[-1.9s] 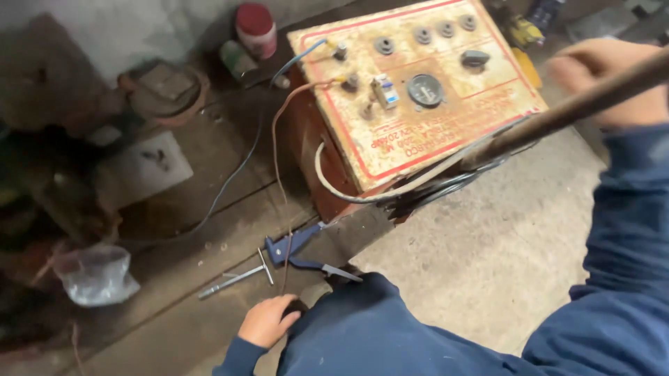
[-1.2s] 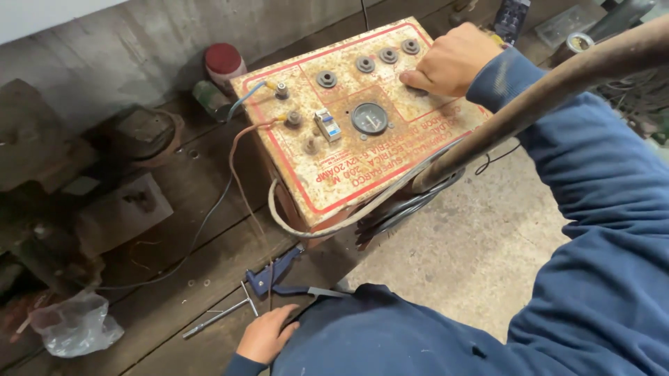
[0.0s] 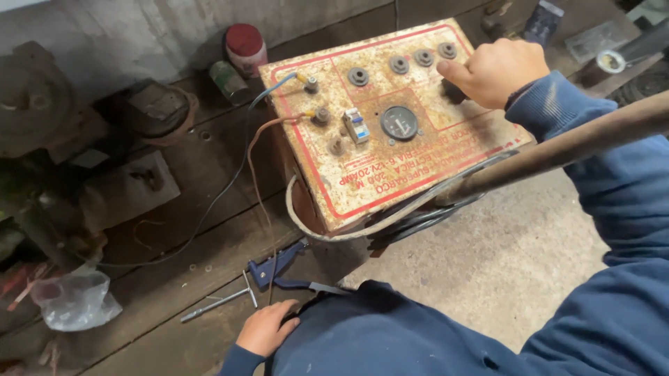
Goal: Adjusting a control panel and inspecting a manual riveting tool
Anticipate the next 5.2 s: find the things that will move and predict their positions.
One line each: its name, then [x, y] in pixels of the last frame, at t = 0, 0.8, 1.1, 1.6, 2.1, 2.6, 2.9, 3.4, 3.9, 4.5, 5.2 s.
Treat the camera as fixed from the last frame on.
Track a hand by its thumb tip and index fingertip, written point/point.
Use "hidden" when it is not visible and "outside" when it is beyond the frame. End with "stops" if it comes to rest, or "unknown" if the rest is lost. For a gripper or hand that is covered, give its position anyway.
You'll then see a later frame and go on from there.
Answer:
clear plastic bag: [76, 300] [76, 300] [76, 300] [76, 300] [76, 300] [76, 300] [76, 300] [30, 331] outside outside outside
blue lead with clamp: [216, 201] [216, 201] [216, 201] [216, 201] [216, 201] [216, 201] [215, 218] [237, 289] [225, 289] [104, 291] [78, 318]
brown lead with clamp: [269, 225] [269, 225] [269, 225] [269, 225] [269, 225] [269, 225] [269, 225] [269, 225] [269, 225] outside outside
left hand: [295, 321]/[295, 301] [291, 323]/[292, 304] [294, 322]/[295, 303] [299, 320]/[299, 301] [294, 319]/[286, 305] [233, 359]/[228, 348] [109, 360]/[72, 357] [45, 349]/[35, 341] outside outside outside
right hand: [446, 67]/[483, 81] [440, 70]/[474, 83] [436, 92]/[457, 76] [506, 27]/[529, 35] [460, 263]/[451, 267] [194, 293]/[199, 284] [140, 270]/[136, 249] [263, 299]/[262, 283] [158, 282]/[181, 273] [97, 311]/[111, 317] [61, 340]/[82, 336]

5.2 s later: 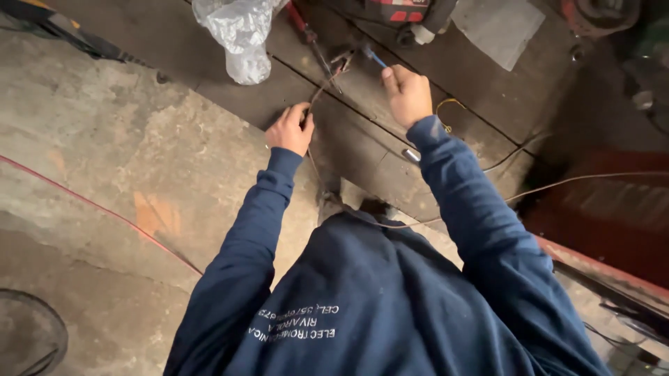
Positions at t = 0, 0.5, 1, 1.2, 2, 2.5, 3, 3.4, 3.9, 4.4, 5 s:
blue lead with clamp: [380, 64] [368, 72] [422, 82] [492, 122] [462, 164] stops
brown lead with clamp: [392, 227] [391, 229] [387, 225] [381, 225] [455, 274] stops
black power cord with white plug: outside outside outside outside outside outside outside outside outside [617, 304] outside
left hand: [308, 116]/[307, 105] [311, 117]/[308, 109] [312, 120]/[310, 111] [314, 120]/[313, 112] [470, 207]/[477, 205] [503, 266]/[506, 252] [480, 283]/[482, 269] [482, 296]/[485, 282] [412, 317]/[409, 301] [452, 314]/[449, 298] [536, 330]/[527, 317]
right hand: [386, 74]/[386, 86] [380, 82]/[382, 90] [432, 99]/[433, 110] [509, 108]/[498, 118] outside outside outside outside unknown

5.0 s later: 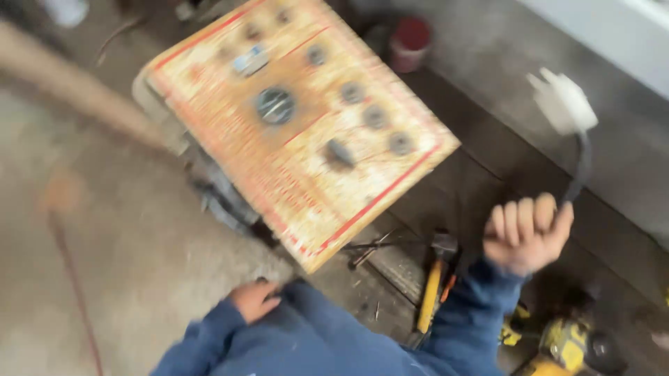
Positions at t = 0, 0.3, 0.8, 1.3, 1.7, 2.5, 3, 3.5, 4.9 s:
black power cord with white plug: [577, 172] [374, 309] [399, 298] [216, 313] [187, 229] [214, 189] [211, 206] [235, 235] [215, 202]
left hand: [278, 299]/[278, 287] [321, 290]/[335, 265] [399, 286]/[406, 269] [122, 172]/[149, 170] [128, 117]/[134, 117] [159, 184]/[158, 179] [174, 170]/[164, 162] [186, 236]/[200, 224] [190, 200]/[191, 200]
right hand: [563, 199]/[540, 224] [553, 336]/[534, 344] unknown

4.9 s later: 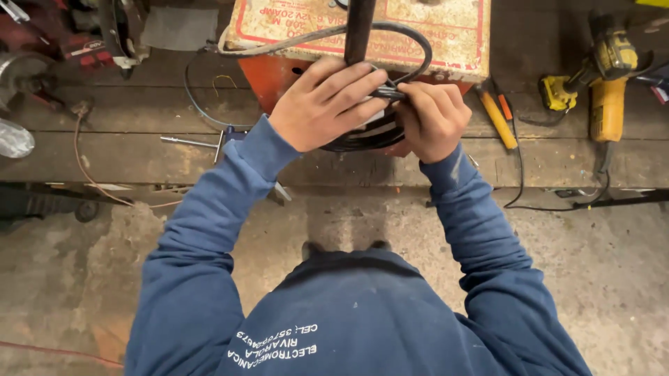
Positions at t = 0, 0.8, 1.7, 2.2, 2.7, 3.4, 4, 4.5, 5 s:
blue lead with clamp: [201, 110] [201, 110] [201, 110] [162, 89] outside [236, 323] [394, 261] [486, 163] hidden
brown lead with clamp: [125, 202] hidden [212, 203] [64, 183] outside [214, 336] [389, 276] [454, 169] hidden
black power cord with white plug: [371, 120] [364, 113] [352, 129] stops
left hand: [371, 114]/[389, 98] [309, 145]/[301, 107] [144, 193]/[143, 196] [60, 186]/[64, 188] outside/[13, 172] outside/[306, 351] [346, 186]/[345, 183] [375, 185]/[388, 184] [412, 246]/[414, 236]
right hand: [406, 103]/[404, 88] [443, 141]/[453, 136] [222, 211]/[226, 203] [176, 96]/[186, 95] [46, 210]/[62, 209] outside outside outside unknown

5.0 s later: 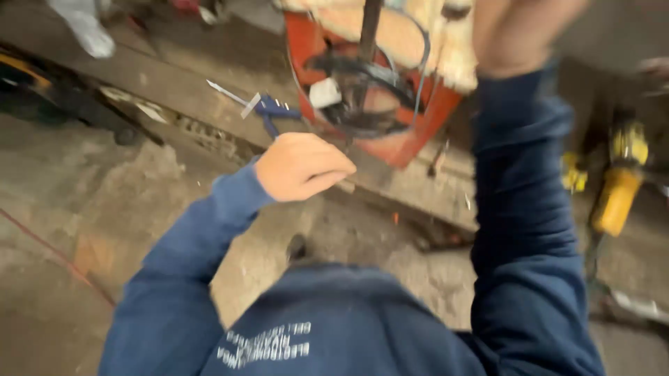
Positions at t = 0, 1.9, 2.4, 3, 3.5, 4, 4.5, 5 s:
blue lead with clamp: hidden [452, 119] [343, 49] [372, 71] [378, 75] [380, 75] [357, 72] [354, 63]
brown lead with clamp: hidden [466, 115] [341, 48] [379, 80] [376, 84] [380, 81] [361, 69] [357, 60]
left hand: [344, 181]/[351, 176] [400, 196]/[422, 155] [363, 231]/[384, 214] [273, 157]/[284, 146] [331, 142]/[333, 133] [353, 148]/[355, 141] [346, 145]/[343, 139] [357, 142]/[360, 151]

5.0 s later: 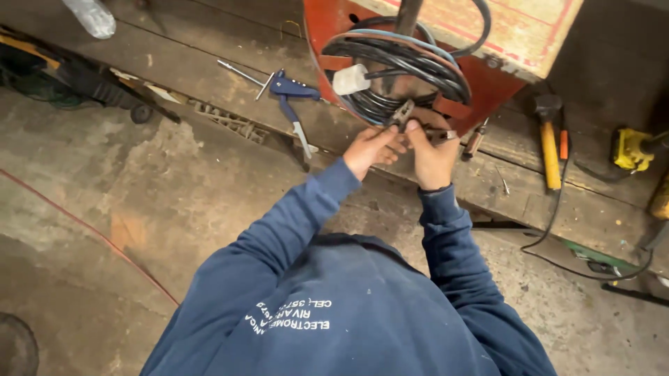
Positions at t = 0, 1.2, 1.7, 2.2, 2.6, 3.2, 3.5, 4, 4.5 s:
brown lead with clamp: [397, 35] [410, 43] [387, 37] [398, 41] stops
left hand: [393, 129]/[395, 137] [369, 121]/[379, 118] [370, 113]/[381, 104] [381, 109]/[387, 106] [376, 110]/[385, 105] [376, 116]/[384, 110] [375, 115]/[384, 105] [380, 117]/[391, 104] [379, 108]/[392, 99]
right hand: [404, 128]/[410, 120] [408, 140]/[414, 129] [404, 145]/[414, 135] [403, 102]/[412, 114] [403, 106]/[412, 120] [403, 93]/[403, 110] [401, 98]/[400, 115] [400, 108]/[402, 125] [409, 97]/[404, 118]

